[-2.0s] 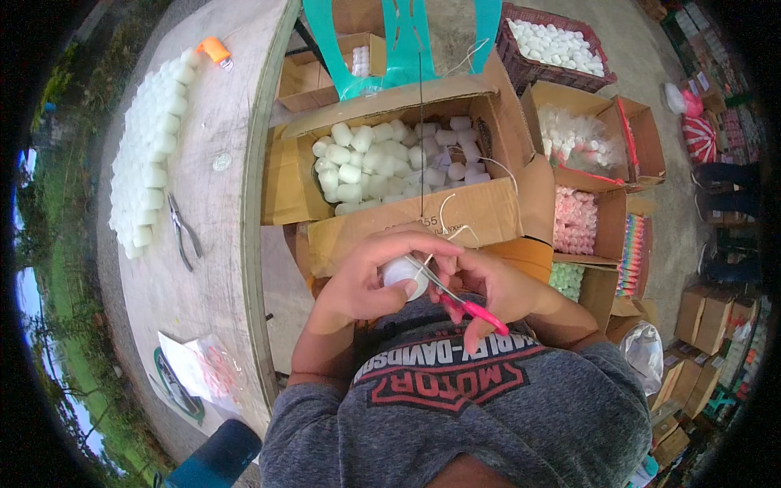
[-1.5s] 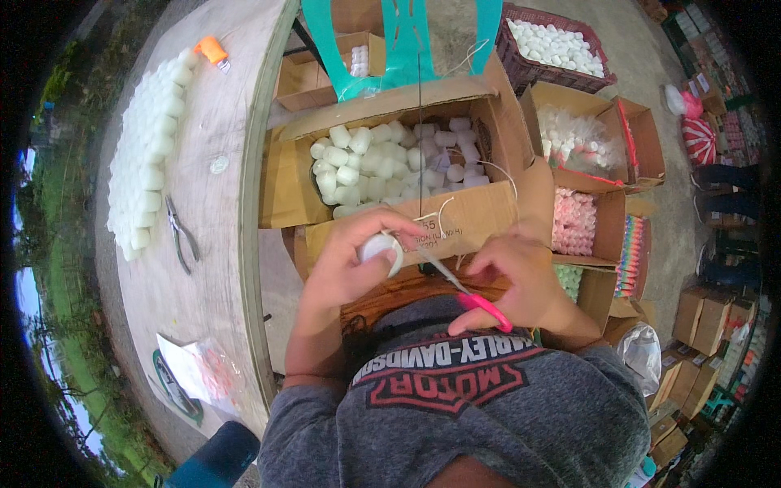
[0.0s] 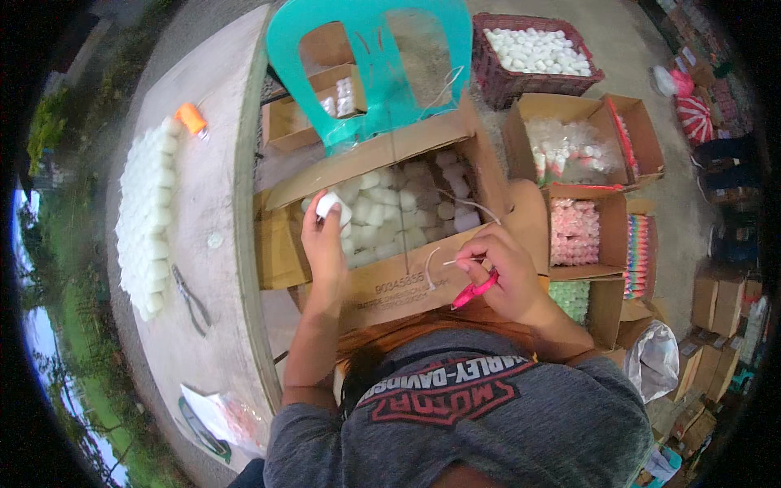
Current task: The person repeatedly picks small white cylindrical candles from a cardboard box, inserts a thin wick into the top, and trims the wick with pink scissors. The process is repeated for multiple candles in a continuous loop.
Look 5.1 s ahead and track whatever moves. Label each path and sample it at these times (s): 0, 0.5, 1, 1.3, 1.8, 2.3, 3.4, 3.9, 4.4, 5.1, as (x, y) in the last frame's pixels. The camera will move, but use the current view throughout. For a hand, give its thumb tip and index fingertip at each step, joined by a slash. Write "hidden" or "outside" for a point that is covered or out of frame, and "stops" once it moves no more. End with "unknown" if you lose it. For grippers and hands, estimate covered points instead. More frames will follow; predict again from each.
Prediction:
pink-handled scissors: (480, 288) (448, 319) (457, 330) (453, 328) (448, 321) (441, 321) (450, 326) (442, 338) (452, 330) (447, 338)
small white candle: (332, 210) (390, 285) (396, 298) (397, 298) (387, 291) (389, 286) (390, 315) (394, 311) (386, 315) (383, 315)
long white wick string: (486, 211) (486, 229) (484, 234) (483, 233) (484, 233) (488, 233) (482, 232) stops
left hand: (339, 209)/(330, 192) (407, 313)/(380, 265) (418, 324)/(393, 282) (423, 320)/(397, 283) (413, 314)/(370, 269) (400, 296)/(380, 262) (412, 314)/(417, 308) (422, 312)/(420, 307) (421, 318)/(416, 310) (411, 311)/(411, 304)
right hand: (461, 267)/(466, 255) (428, 289)/(434, 278) (432, 303)/(438, 293) (426, 305)/(431, 289) (429, 298)/(426, 280) (422, 305)/(417, 286) (426, 315)/(425, 304) (435, 317)/(444, 309) (431, 317)/(430, 304) (437, 310)/(438, 303)

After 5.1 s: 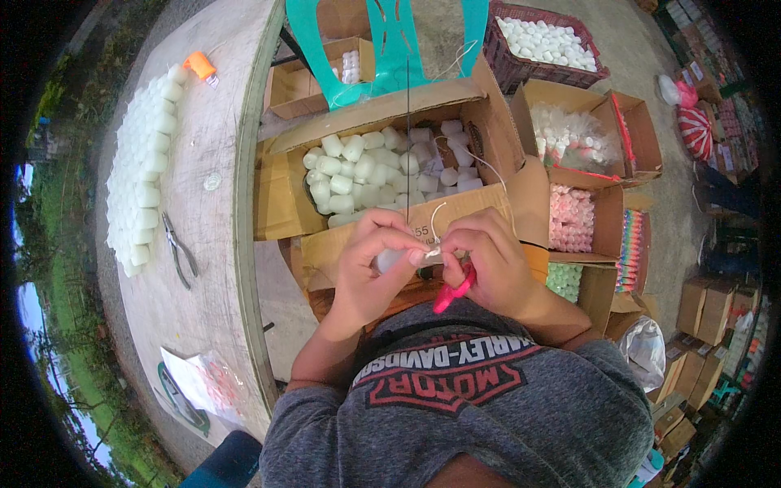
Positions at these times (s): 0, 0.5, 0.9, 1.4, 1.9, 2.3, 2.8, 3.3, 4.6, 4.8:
pink-handled scissors: (459, 287) (461, 294) (468, 277) (470, 241) (494, 258) (485, 291) (480, 292) (464, 294) (447, 294) (447, 302)
small white candle: (390, 260) (390, 260) (379, 250) (390, 255) (368, 237) (378, 252) (406, 268) (412, 274) (390, 268) (391, 278)
long white wick string: (499, 177) (497, 176) (495, 174) (495, 173) (496, 175) (497, 178) (504, 190) (507, 191) (501, 191) (499, 195)
left hand: (421, 257)/(422, 249) (418, 254)/(417, 247) (395, 237)/(387, 219) (404, 254)/(407, 248) (355, 220)/(374, 202) (377, 247)/(405, 214) (411, 265)/(429, 236) (420, 263)/(438, 255) (401, 271)/(428, 234) (402, 286)/(433, 245)
right hand: (449, 257)/(453, 244) (436, 266)/(438, 248) (440, 253)/(444, 236) (473, 226)/(461, 212) (517, 249)/(471, 206) (526, 341)/(430, 219) (463, 300)/(399, 229) (492, 334)/(414, 206) (450, 324)/(417, 257) (439, 337)/(424, 303)

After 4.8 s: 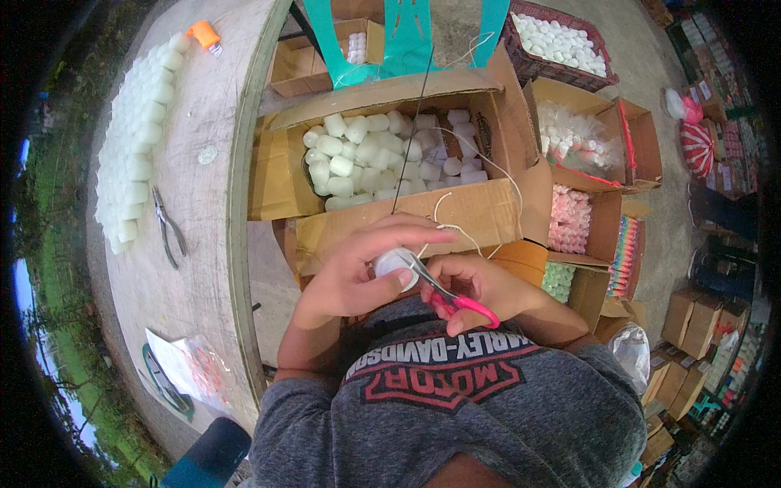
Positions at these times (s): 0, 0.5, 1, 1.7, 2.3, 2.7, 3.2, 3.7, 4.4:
pink-handled scissors: (451, 296) (444, 289) (494, 272) (505, 240) (510, 240) (510, 249) (496, 235) (466, 246) (437, 188)
small white candle: (397, 268) (395, 269) (385, 223) (426, 204) hidden hidden hidden hidden hidden
small white candle: hidden hidden hidden hidden hidden hidden (369, 133) (408, 199) (348, 181)
long white wick string: (516, 190) (513, 186) (519, 184) (523, 175) (527, 168) (524, 166) (522, 169) (521, 171) (525, 193)
thin dark metal rod: (412, 131) (412, 131) (412, 131) (412, 131) (412, 131) (412, 131) (412, 131) (412, 131) (442, 119)
left hand: (408, 278)/(444, 236) (404, 277)/(444, 238) (397, 218)/(411, 212) (433, 199)/(445, 187) (416, 131)/(412, 128) (471, 197)/(484, 170) (360, 134)/(369, 128) (373, 189)/(409, 174) (361, 195)/(338, 160)
right hand: (442, 333)/(427, 296) (436, 334)/(424, 290) (469, 302)/(489, 231) (484, 225)/(483, 209) (491, 224)/(493, 217) (487, 235)/(497, 229) (482, 221)/(476, 191) (449, 220)/(452, 200) (426, 158)/(423, 164)

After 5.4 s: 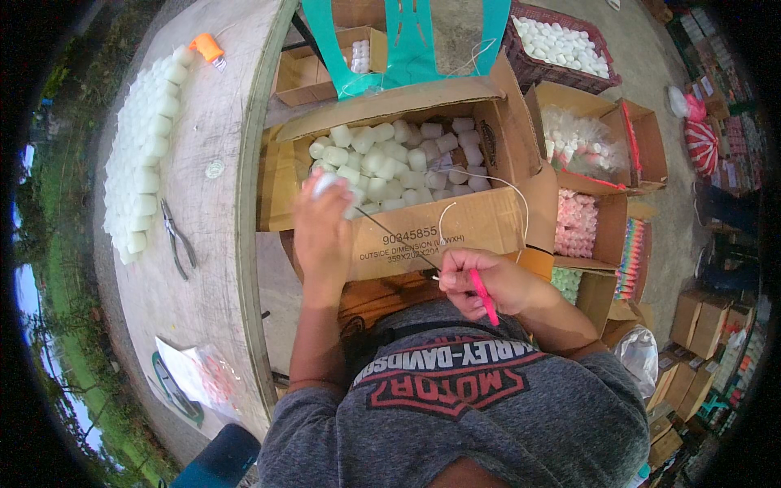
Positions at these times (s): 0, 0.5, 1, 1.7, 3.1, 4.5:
pink-handled scissors: (482, 293) (480, 301) (454, 306) (459, 311) (489, 276) (449, 313)
small white candle: (336, 193) (364, 206) (351, 204) (382, 213) (89, 184) (427, 274)
thin dark metal rod: (395, 237) (401, 245) (388, 235) (403, 233) (139, 186) hidden
left hand: (349, 210)/(348, 194) (370, 225)/(374, 214) (356, 186)/(359, 154) (410, 204)/(397, 181) (84, 149)/(85, 156) (456, 269)/(428, 224)
right hand: (442, 276)/(452, 285) (441, 281)/(451, 289) (424, 279)/(433, 282) (432, 285)/(443, 286) (470, 241)/(468, 241) (429, 299)/(428, 293)

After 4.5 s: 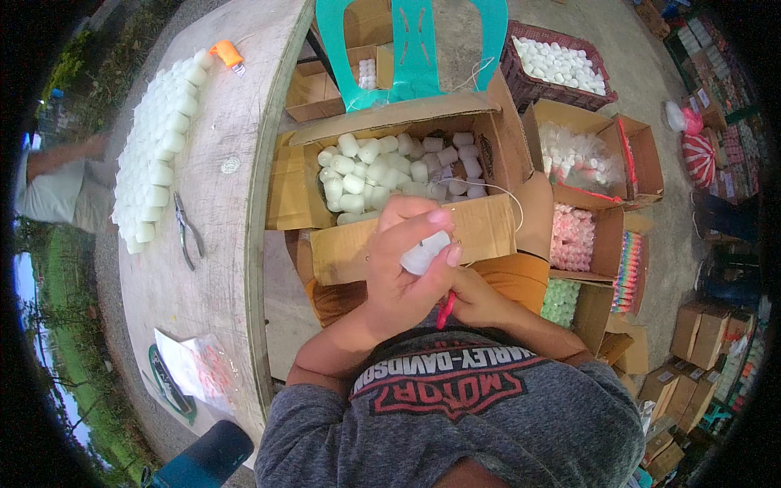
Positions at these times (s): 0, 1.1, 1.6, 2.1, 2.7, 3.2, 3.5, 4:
pink-handled scissors: (447, 307) (497, 235) (480, 373) (502, 370) (635, 344) (467, 292) stops
small white candle: (426, 254) (380, 198) (454, 231) (482, 243) (429, 204) (416, 248) (418, 252) (414, 258)
long white wick string: (517, 204) (474, 206) (494, 194) (493, 207) (511, 214) (531, 202) (531, 211) (533, 209)
thin dark metal rod: hidden (476, 164) (453, 149) stops
left hand: (453, 253)/(428, 206) (349, 190)/(382, 178) (447, 218)/(459, 215) (492, 250)/(493, 233) (441, 216)/(435, 195) (430, 285)/(418, 223) (437, 289)/(422, 232) (433, 283)/(423, 239)
right hand: (428, 294)/(427, 288) (496, 207)/(491, 201) (496, 368)/(487, 372) (528, 372)/(514, 374) (669, 327)/(672, 313) (459, 266)/(461, 248) (460, 269)/(463, 253) (457, 272)/(459, 255)

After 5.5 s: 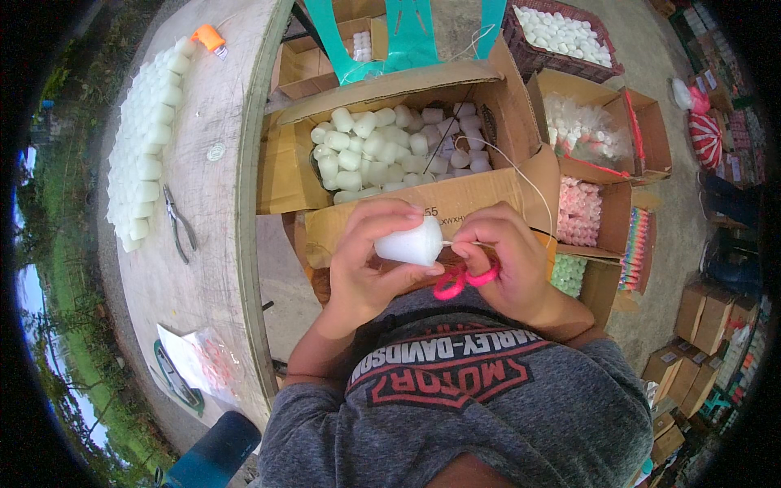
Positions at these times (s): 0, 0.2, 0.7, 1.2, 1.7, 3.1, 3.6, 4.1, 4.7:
pink-handled scissors: (466, 276) (473, 278) (471, 285) (469, 283) (469, 290) (452, 286) (455, 288) (462, 271) (469, 283)
small white candle: (410, 242) (411, 241) (415, 247) (405, 245) (410, 249) (398, 226) (412, 274) (411, 263) (402, 259)
long white wick string: (537, 193) (538, 192) (538, 198) (541, 196) (538, 194) (558, 191) (505, 203) (504, 199) (498, 196)
left hand: (437, 272)/(418, 218) (438, 271)/(419, 218) (440, 276)/(421, 224) (427, 268)/(413, 222) (430, 273)/(416, 227) (405, 230)/(378, 177) (424, 286)/(427, 210) (424, 244)/(430, 246) (435, 255)/(432, 251)
right hand: (455, 250)/(464, 232) (461, 256)/(459, 235) (462, 259)/(462, 242) (453, 260)/(451, 235) (455, 261)/(456, 241) (444, 260)/(439, 242) (437, 276)/(431, 261) (459, 247)/(460, 238) (447, 268)/(453, 252)

